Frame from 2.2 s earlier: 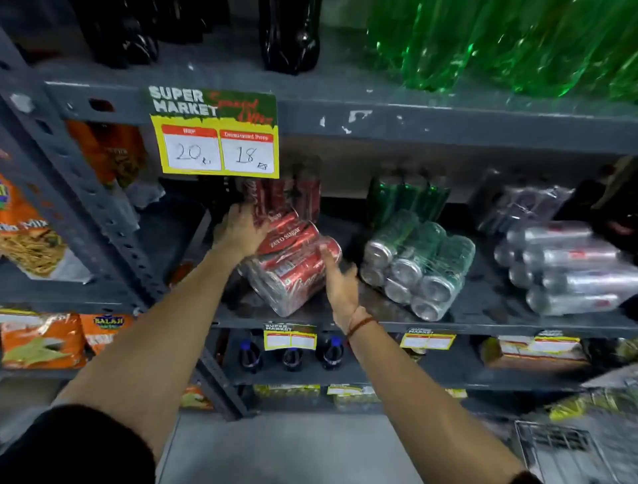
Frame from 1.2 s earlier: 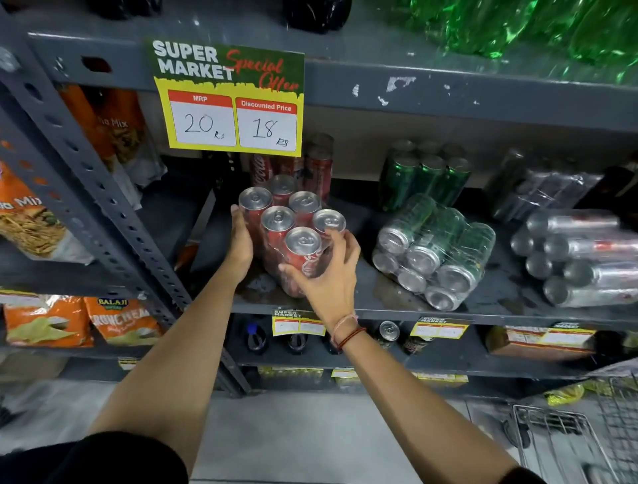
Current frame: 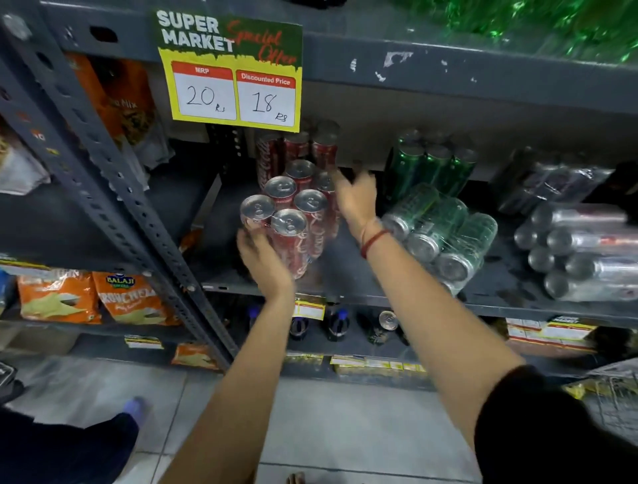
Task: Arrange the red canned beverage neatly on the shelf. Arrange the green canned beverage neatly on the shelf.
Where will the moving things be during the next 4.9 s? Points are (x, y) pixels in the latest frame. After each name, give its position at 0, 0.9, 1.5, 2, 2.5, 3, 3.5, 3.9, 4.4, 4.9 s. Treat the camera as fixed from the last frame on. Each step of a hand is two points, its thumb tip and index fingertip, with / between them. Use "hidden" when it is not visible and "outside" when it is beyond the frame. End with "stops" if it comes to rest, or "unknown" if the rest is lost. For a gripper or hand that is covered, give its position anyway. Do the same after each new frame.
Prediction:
red Coca-Cola can six-pack: (292, 218) (284, 216) (267, 215) stops
green soda can six-pack: (439, 236) (439, 236) (437, 239) (448, 224) (445, 230) (454, 232) (448, 236) (438, 230) (441, 227) (433, 225)
left hand: (253, 223)/(244, 226) (244, 198)/(230, 193) (425, 199)/(398, 203) (419, 224)/(396, 206) (411, 249)/(390, 225) (462, 249)/(424, 242) (398, 217)/(392, 228) (420, 220)/(383, 226) (415, 179)/(388, 196) (537, 173)/(502, 156)
right hand: (325, 167)/(339, 171) (342, 203)/(360, 194) (457, 225)/(446, 247) (464, 241)/(495, 212) (464, 262)/(495, 224) (503, 210)/(491, 211) (503, 208)/(499, 213) (474, 189)/(471, 187) (488, 213)/(501, 216) outside

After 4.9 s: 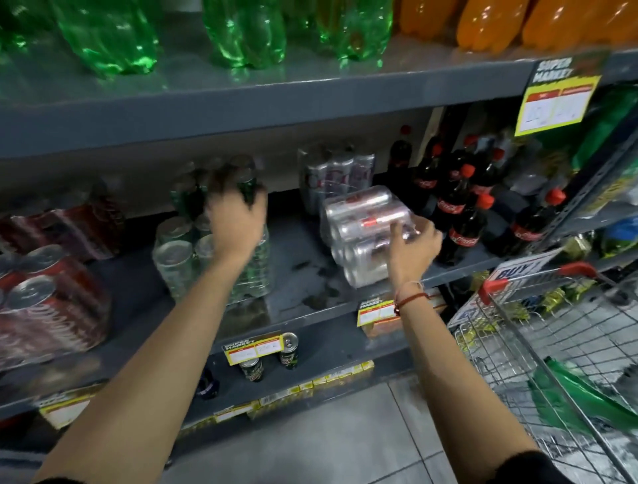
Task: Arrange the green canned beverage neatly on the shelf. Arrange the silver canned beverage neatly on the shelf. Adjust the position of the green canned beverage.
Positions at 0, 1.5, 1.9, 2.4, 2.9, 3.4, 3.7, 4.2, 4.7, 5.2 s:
silver Diet Coke can six-pack: (367, 234) (347, 230) (348, 226) (364, 227) (363, 228) (367, 228) (366, 234) (370, 245) (374, 244) (382, 243)
left hand: (258, 187)/(238, 176) (308, 212)/(305, 217) (352, 221)/(327, 222) (325, 194)/(329, 207) (376, 279)/(329, 249) (352, 279)/(324, 245) (353, 287)/(326, 258) (353, 296)/(329, 271) (348, 298)/(329, 276) (192, 303)/(176, 307)
right hand: (393, 222)/(406, 223) (354, 233)/(385, 212) (388, 214)/(378, 216) (396, 243)/(391, 236) (408, 218)/(396, 224) (392, 276)/(403, 241) (394, 276)/(402, 247) (397, 288)/(405, 258) (395, 290)/(410, 272) (264, 284)/(288, 263)

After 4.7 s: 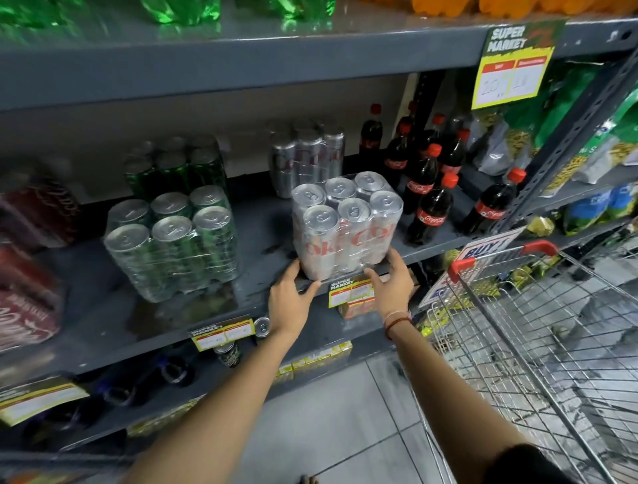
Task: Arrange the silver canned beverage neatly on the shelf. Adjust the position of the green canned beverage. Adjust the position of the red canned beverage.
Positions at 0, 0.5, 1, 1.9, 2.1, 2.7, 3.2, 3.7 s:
red Coca-Cola can six-pack: (25, 296) (25, 296) (25, 296) (25, 296) (25, 296) (25, 296) outside outside
green soda can six-pack: (172, 245) (172, 245) (186, 247) (197, 268) (195, 267) stops
left hand: (318, 280)/(300, 258) (154, 289)/(137, 294) (176, 304)/(133, 268) (178, 325)/(137, 285) (171, 326)/(137, 288) outside outside outside
right hand: (365, 271)/(381, 252) (230, 268)/(256, 246) (222, 288)/(243, 243) (237, 310)/(251, 266) (224, 314)/(255, 275) (6, 343)/(65, 290) (11, 357)/(47, 301) (17, 379)/(46, 321)

